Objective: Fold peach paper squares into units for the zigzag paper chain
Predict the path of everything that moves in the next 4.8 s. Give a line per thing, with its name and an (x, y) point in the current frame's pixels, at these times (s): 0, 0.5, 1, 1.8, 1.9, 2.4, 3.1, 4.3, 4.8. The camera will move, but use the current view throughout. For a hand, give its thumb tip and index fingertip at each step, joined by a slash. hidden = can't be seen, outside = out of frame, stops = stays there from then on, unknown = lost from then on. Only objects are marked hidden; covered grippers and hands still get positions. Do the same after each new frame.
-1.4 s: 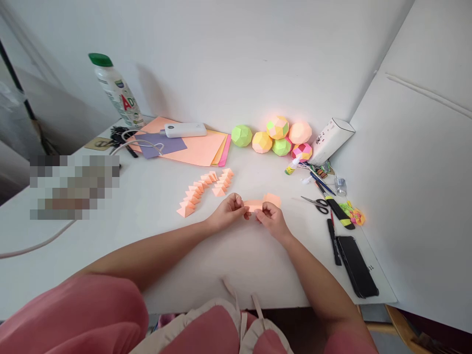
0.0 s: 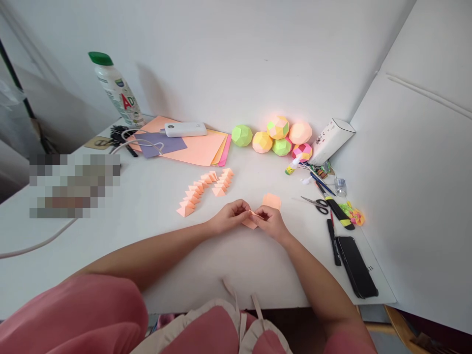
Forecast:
peach paper square: (251, 220) (251, 220) (257, 212) (253, 216) stops
right hand: (252, 216)/(257, 222) (253, 216)/(258, 223) (262, 207)/(266, 214) (255, 212)/(258, 217) (255, 212)/(258, 217) (255, 213)/(255, 216) (255, 214)/(255, 217) (256, 211)/(256, 214) (256, 211)/(259, 211)

